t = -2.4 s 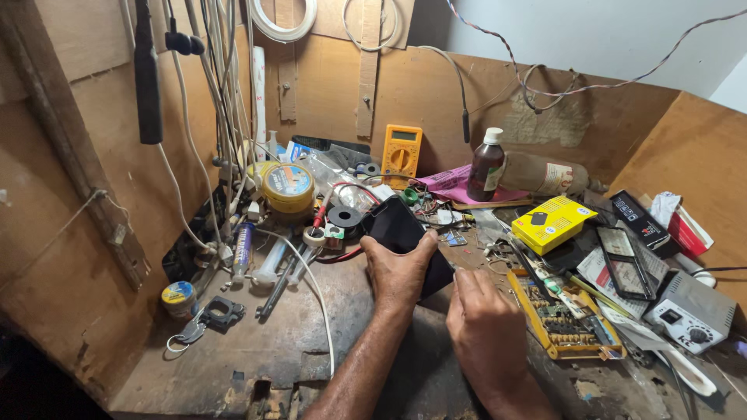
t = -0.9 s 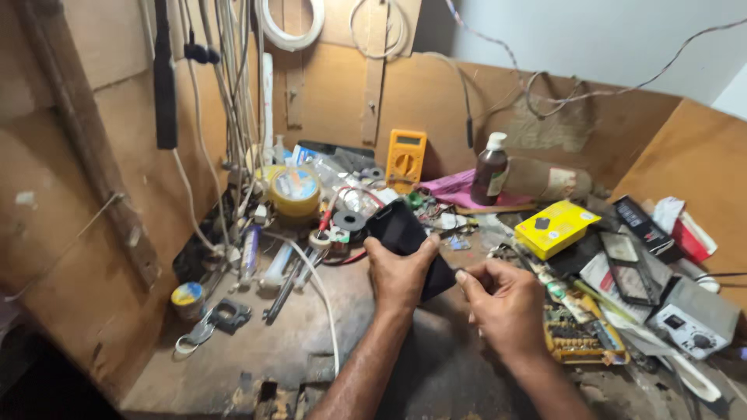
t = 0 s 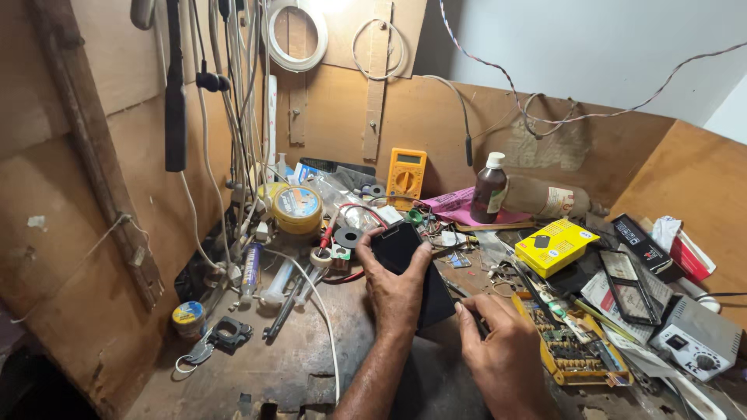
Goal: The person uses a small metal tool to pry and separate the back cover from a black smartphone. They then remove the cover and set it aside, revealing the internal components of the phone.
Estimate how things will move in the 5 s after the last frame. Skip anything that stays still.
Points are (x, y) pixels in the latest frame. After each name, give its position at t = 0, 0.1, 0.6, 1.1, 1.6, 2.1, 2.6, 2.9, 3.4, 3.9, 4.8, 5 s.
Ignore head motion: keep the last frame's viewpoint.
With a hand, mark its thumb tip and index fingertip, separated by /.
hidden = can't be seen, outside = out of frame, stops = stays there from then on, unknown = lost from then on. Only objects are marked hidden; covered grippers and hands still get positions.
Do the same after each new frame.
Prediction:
black smartphone: (413, 271) (411, 271) (407, 278) (408, 279) (404, 278) (405, 280) (407, 279) (403, 280) (422, 274) (428, 260) (421, 275) (420, 278)
flat blade case with blue and yellow ends: (480, 323) (478, 325) hidden hidden hidden hidden hidden (486, 325) (476, 306) (491, 314) hidden hidden
small metal blade: hidden hidden hidden hidden hidden hidden hidden hidden hidden (465, 297) (438, 288) (436, 286)
left hand: (427, 246)/(378, 233) (426, 240)/(377, 234) (416, 240)/(379, 237) (414, 241)/(376, 237) (413, 241)/(376, 239) (412, 241)/(373, 239) (411, 239)/(373, 239) (396, 240)/(367, 244) (402, 237)/(399, 242) (420, 254)/(414, 241) (400, 229)/(428, 242) (396, 234)/(429, 255)
right hand: (461, 309)/(468, 306) (459, 311)/(467, 305) (454, 313)/(457, 305) (447, 296)/(452, 306) (448, 308)/(452, 307) (448, 311)/(451, 309) (449, 298)/(456, 295) (480, 286)/(478, 291) (446, 301)/(457, 291) (468, 302)/(481, 275) (445, 297)/(443, 286) (444, 292)/(441, 287)

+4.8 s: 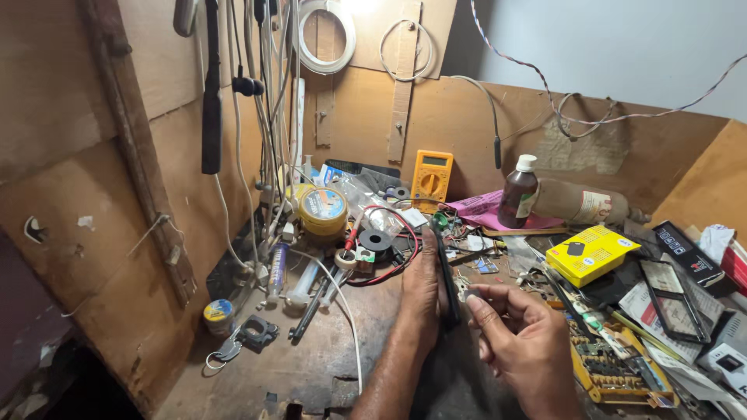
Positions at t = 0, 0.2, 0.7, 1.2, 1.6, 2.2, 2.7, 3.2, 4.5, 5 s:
flat blade case with blue and yellow ends: hidden hidden hidden hidden (483, 336) (485, 339) (487, 341) hidden (503, 327) (501, 349)
left hand: (425, 232)/(453, 246) (421, 237)/(454, 259) (425, 235)/(454, 271) (424, 236)/(452, 277) (427, 240)/(453, 279) (426, 239)/(450, 282) (428, 237)/(450, 281) (422, 238)/(444, 272) (462, 254)/(463, 258) (446, 250)/(442, 246)
right hand: (471, 303)/(468, 292) (470, 298)/(467, 292) (464, 292)/(465, 285) (460, 298)/(460, 295) (465, 301)/(461, 298) (460, 298)/(458, 297) (468, 307)/(463, 310) (464, 310)/(466, 299) (484, 286)/(479, 285) (477, 309)/(475, 311)

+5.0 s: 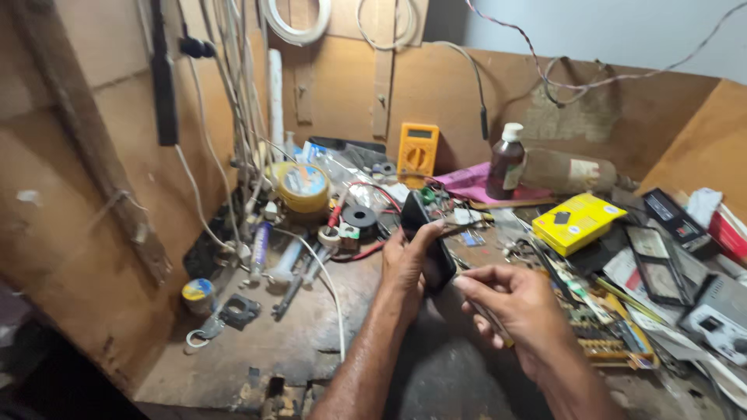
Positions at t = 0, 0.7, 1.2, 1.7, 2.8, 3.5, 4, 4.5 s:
left hand: (434, 225)/(431, 222) (434, 222)/(437, 219) (432, 219)/(426, 228) (423, 223)/(436, 227) (424, 223)/(432, 230) (428, 222)/(446, 222) (414, 219)/(430, 226) (420, 213)/(445, 219)
right hand: (465, 282)/(464, 284) (463, 269)/(464, 262) (459, 269)/(462, 263) (448, 266)/(448, 262) (442, 269)/(450, 263) (454, 266)/(454, 265) (458, 268)/(457, 255) (454, 269)/(454, 257)

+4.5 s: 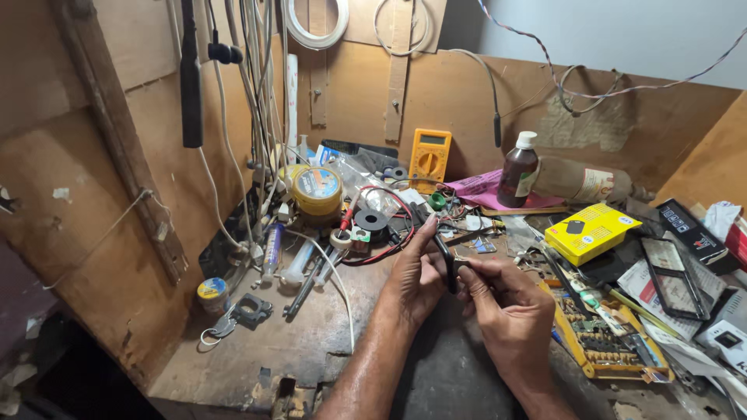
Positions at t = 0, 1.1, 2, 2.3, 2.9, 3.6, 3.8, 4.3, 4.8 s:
flat blade case with blue and yellow ends: hidden hidden hidden hidden hidden (497, 312) (489, 310) (487, 306) (485, 302)
left hand: (431, 218)/(455, 225) (425, 218)/(436, 214) (422, 221)/(428, 231) (415, 216)/(424, 231) (425, 216)/(431, 218) (449, 236)/(435, 221) (430, 211)/(435, 216) (435, 222)/(424, 220) (427, 214)/(430, 207)
right hand: (464, 275)/(464, 263) (458, 270)/(461, 266) (459, 284)/(459, 274) (457, 282)/(456, 278) (460, 296)/(459, 281) (486, 280)/(482, 279) (477, 277)/(472, 276) (472, 274)/(469, 272) (471, 276)/(470, 282)

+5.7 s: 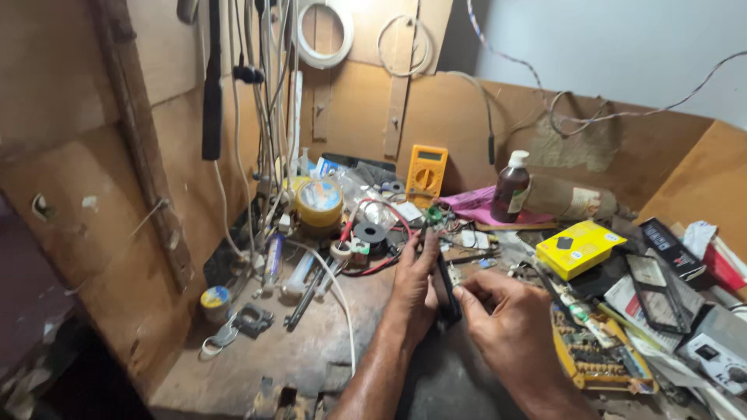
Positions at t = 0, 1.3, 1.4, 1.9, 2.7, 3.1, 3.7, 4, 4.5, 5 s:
black smartphone: (441, 278) (449, 277) (450, 276) (450, 278) (456, 281) (454, 283) (459, 286) (455, 283) (450, 277) (417, 268)
flat blade case with blue and yellow ends: hidden (483, 307) (484, 304) hidden hidden (489, 299) (479, 304) (476, 307) (487, 298) (476, 280)
small metal blade: hidden (458, 275) (459, 274) hidden hidden hidden hidden hidden hidden (488, 312)
left hand: (428, 234)/(435, 231) (432, 233)/(446, 231) (434, 235)/(447, 230) (431, 235)/(442, 231) (438, 245)/(444, 236) (434, 245)/(443, 237) (443, 248)/(455, 243) (441, 248)/(458, 252) (433, 246)/(445, 252) (387, 239)/(387, 234)
right hand: (458, 288)/(462, 285) (466, 280)/(468, 286) (465, 277)/(468, 284) (460, 270)/(467, 271) (465, 269)/(476, 270) (469, 275)/(470, 279) (475, 284)/(475, 288) (467, 284)/(470, 288) (510, 276)/(499, 299) (491, 309)/(505, 309)

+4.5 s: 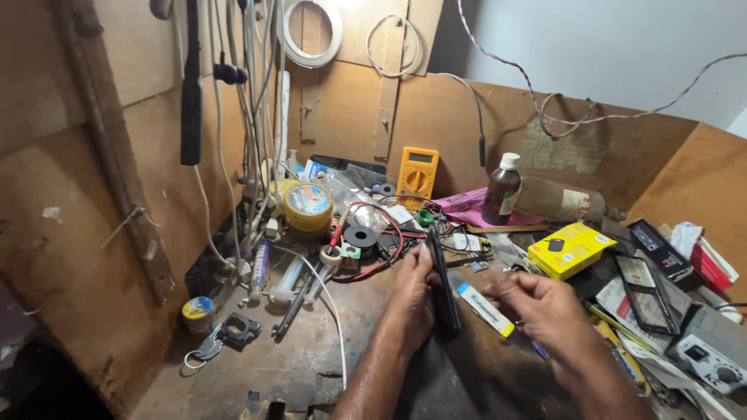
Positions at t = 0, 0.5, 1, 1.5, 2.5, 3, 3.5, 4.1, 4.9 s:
black smartphone: (441, 280) (408, 271) (431, 275) (437, 277) (443, 279) stops
flat blade case with blue and yellow ends: (484, 309) (472, 290) stops
small metal blade: hidden (479, 314) (534, 277) (453, 243) (445, 233) (466, 228) (456, 240) (455, 239) (452, 233)
left hand: (424, 248)/(436, 254) (377, 242)/(378, 237) (413, 239)/(398, 237) (422, 244)/(415, 233) (429, 253)/(419, 234) (431, 251)/(420, 234) (432, 253)/(421, 236) stops
right hand: (501, 278)/(491, 301) (483, 311)/(496, 311) (537, 279)/(544, 288) (462, 238)/(460, 240) (453, 233)/(448, 225) (472, 221)/(468, 218) (463, 235)/(462, 231) (459, 236)/(458, 233) (456, 237)/(460, 227)

